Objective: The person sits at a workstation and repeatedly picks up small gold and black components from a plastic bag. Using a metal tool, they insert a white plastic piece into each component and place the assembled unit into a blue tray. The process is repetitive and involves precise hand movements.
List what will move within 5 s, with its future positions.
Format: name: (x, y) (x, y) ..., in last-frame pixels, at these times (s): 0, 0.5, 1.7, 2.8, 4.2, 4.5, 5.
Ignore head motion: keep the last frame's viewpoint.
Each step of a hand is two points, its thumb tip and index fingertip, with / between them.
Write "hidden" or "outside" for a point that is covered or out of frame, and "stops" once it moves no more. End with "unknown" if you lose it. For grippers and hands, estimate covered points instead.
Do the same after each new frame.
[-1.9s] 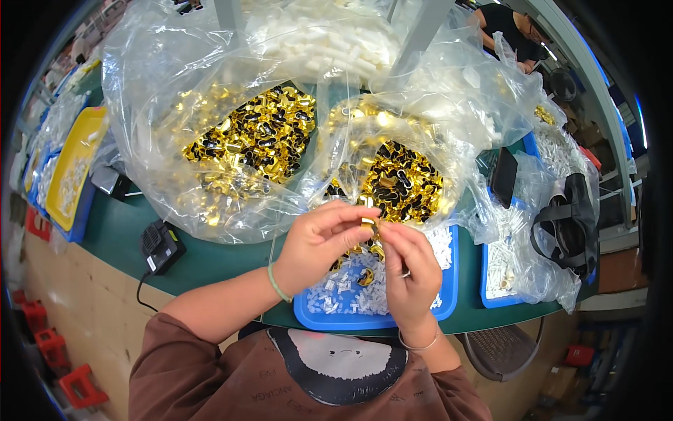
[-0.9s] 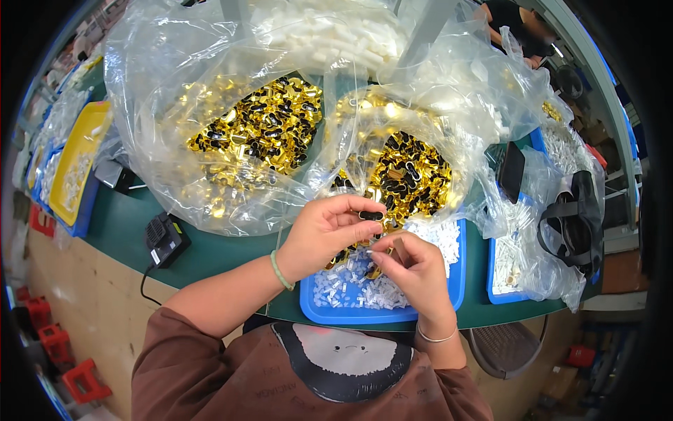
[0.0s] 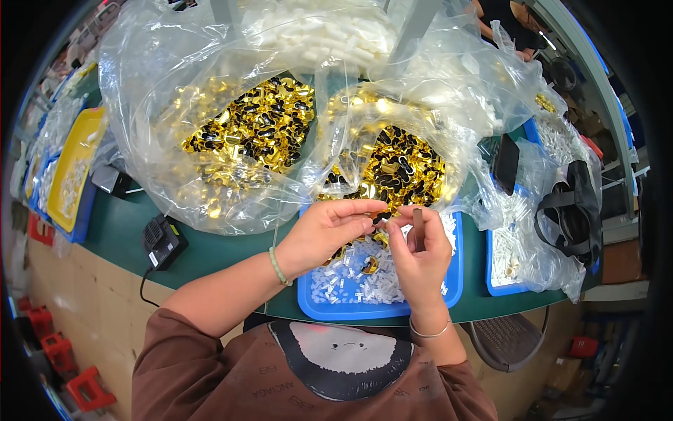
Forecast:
metal tweezers: (419, 230) (404, 232) (407, 229) (400, 233) (395, 239) stops
gold and black curved component: (380, 218) (382, 224) (378, 223) (373, 225) (375, 231) stops
small white plastic insert: (385, 222) hidden hidden hidden hidden (370, 228) (369, 230)
left hand: (369, 222)/(382, 207) (375, 229)/(387, 213) (371, 228)/(384, 213) (371, 227)/(383, 218) (367, 231)/(382, 223) stops
right hand: (391, 226)/(403, 211) (386, 227)/(395, 216) (383, 228)/(394, 219) (379, 234)/(387, 221) (376, 239)/(384, 229) stops

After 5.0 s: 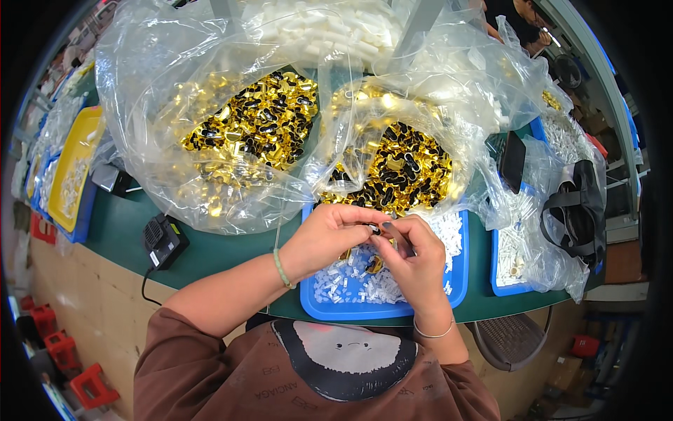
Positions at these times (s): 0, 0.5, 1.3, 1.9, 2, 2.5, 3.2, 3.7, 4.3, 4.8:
metal tweezers: (399, 238) (399, 239) (400, 235) (388, 235) (399, 229) (435, 226) (426, 239) (467, 244) (358, 255) (363, 257)
gold and black curved component: (374, 229) (377, 233) (380, 227) (373, 227) (370, 216) (373, 204) (375, 210) hidden hidden hidden
gold and black curved component: hidden hidden hidden hidden hidden hidden hidden hidden (339, 246) (360, 225)
small white plastic insert: (373, 228) hidden hidden hidden hidden (370, 203) hidden hidden hidden hidden
left hand: (366, 232)/(383, 222) (372, 232)/(384, 223) (373, 228)/(388, 216) (367, 231)/(383, 220) (360, 217)/(375, 210) (362, 206)/(379, 194) (367, 217)/(382, 198) (232, 115)/(270, 99) (337, 262)/(357, 245) (345, 254)/(367, 236)
right hand: (376, 239)/(387, 228) (377, 242)/(386, 229) (381, 238)/(391, 222) (381, 240)/(383, 224) (401, 231)/(400, 220) (428, 224)/(433, 213) (403, 230)/(409, 222) (443, 232)/(442, 219) (364, 271)/(369, 257) (370, 268)/(376, 259)

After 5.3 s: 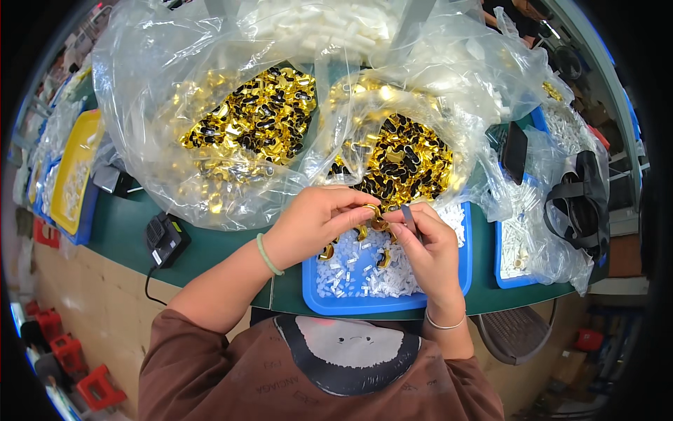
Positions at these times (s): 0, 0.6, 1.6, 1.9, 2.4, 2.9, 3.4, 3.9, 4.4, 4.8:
metal tweezers: (410, 222) (416, 228) (411, 237) (405, 238) (404, 234) (405, 231) (411, 226) (400, 229) (393, 234) (393, 234)
gold and black curved component: (374, 212) (379, 216) (376, 216) (378, 218) (378, 218) (380, 219) (377, 220) (378, 221) stops
left hand: (365, 217)/(373, 206) (368, 206)/(383, 207) (367, 204)/(385, 207) (370, 206)/(386, 209) (368, 208)/(385, 210) (371, 210)/(388, 211) (371, 206)/(390, 205) (373, 221)/(387, 214) (367, 226)/(386, 218) (368, 227)/(383, 221)
right hand: (393, 227)/(389, 215) (395, 225)/(397, 209) (385, 231)/(398, 221) (383, 232)/(395, 223) (384, 229)/(398, 219) (384, 228)/(399, 218) (387, 226)/(392, 209) (383, 230)/(384, 210) (379, 236)/(378, 214) (377, 236)/(378, 218)

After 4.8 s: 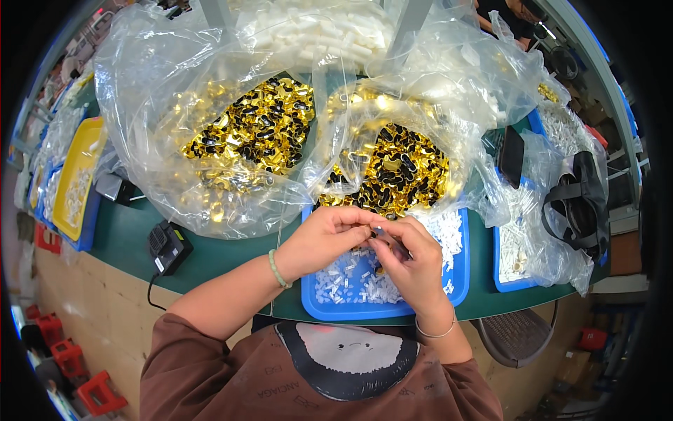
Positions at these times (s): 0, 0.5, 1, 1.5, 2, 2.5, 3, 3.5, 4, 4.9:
metal tweezers: (391, 241) (400, 234) (392, 237) (383, 239) (405, 231) (458, 235) (431, 236) (426, 237) stops
gold and black curved component: (373, 233) (376, 229) (373, 229) (367, 228) (379, 222) (371, 215) (369, 216) (373, 222) stops
left hand: (367, 234)/(382, 228) (369, 231)/(388, 219) (368, 228)/(388, 219) (366, 227)/(383, 218) (375, 233)/(387, 210) (369, 227)/(377, 208) (366, 226)/(374, 209) (370, 231)/(380, 213) stops
right hand: (375, 243)/(376, 225) (382, 238)/(385, 218) (374, 242)/(381, 223) (371, 240)/(377, 226) (386, 231)/(391, 220) (477, 225)/(454, 224) (412, 234)/(424, 227) (407, 233)/(418, 230) stops

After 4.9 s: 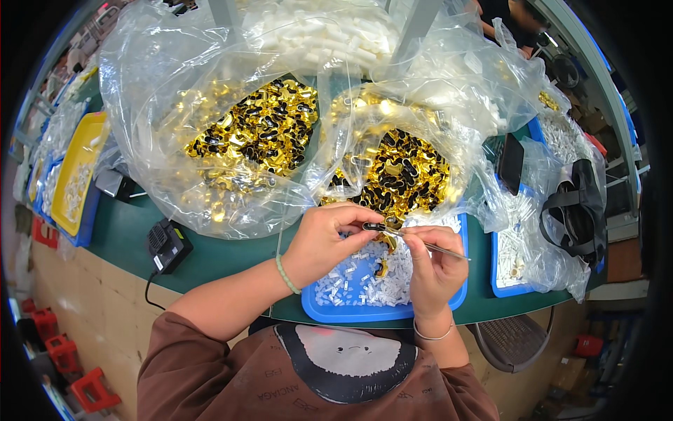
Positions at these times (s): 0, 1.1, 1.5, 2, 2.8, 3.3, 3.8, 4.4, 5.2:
metal tweezers: (427, 244) (361, 275) (346, 281) (355, 270) (419, 231) (421, 239) (420, 244) (412, 254) (433, 240)
gold and black curved component: (373, 226) (365, 213) (364, 215) (367, 216) (380, 222) (384, 231) (385, 232) (383, 233) hidden
left hand: (371, 235)/(379, 218) (364, 224)/(371, 209) (365, 224)/(370, 207) (364, 225)/(375, 207) (369, 220)/(380, 207) (376, 230)/(386, 217) (378, 235)/(387, 220) (376, 236)/(385, 220) (349, 244)/(361, 225)
right hand: (404, 237)/(417, 236) (365, 286)/(368, 269) (357, 289)/(359, 279) (361, 276)/(356, 265) (392, 238)/(394, 232) (397, 236)/(401, 228) (399, 239)/(405, 228) (395, 244)/(400, 231) (411, 230)/(411, 220)

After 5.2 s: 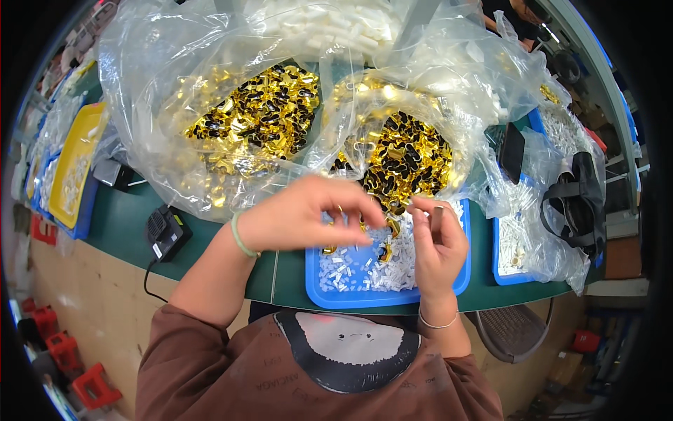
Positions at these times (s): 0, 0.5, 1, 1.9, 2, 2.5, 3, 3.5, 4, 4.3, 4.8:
metal tweezers: (436, 224) (368, 239) (368, 236) (414, 203) (415, 204) (416, 205) (380, 240) (390, 234) (420, 222) (405, 220) (403, 211)
gold and black curved component: hidden hidden (353, 221) (383, 213) (383, 214) (384, 216) (363, 183) (373, 190) (382, 209) stops
left hand: (353, 227)/(365, 208) (335, 237)/(343, 228) (343, 226)/(354, 213) (375, 209)/(388, 199) (375, 209)/(388, 200) (377, 217)/(387, 204) (356, 181)/(367, 167) (359, 186)/(372, 175) (371, 200)/(385, 195) (371, 200)/(387, 201) (373, 198)/(388, 203)
right hand: (414, 214)/(414, 204) (375, 249)/(377, 241) (380, 244)/(383, 238) (396, 220)/(393, 219) (395, 221)/(392, 219) (395, 221)/(394, 219) (378, 248)/(381, 237) (379, 240)/(382, 234) (398, 225)/(401, 209) (390, 224)/(401, 208) (384, 218)/(398, 201)

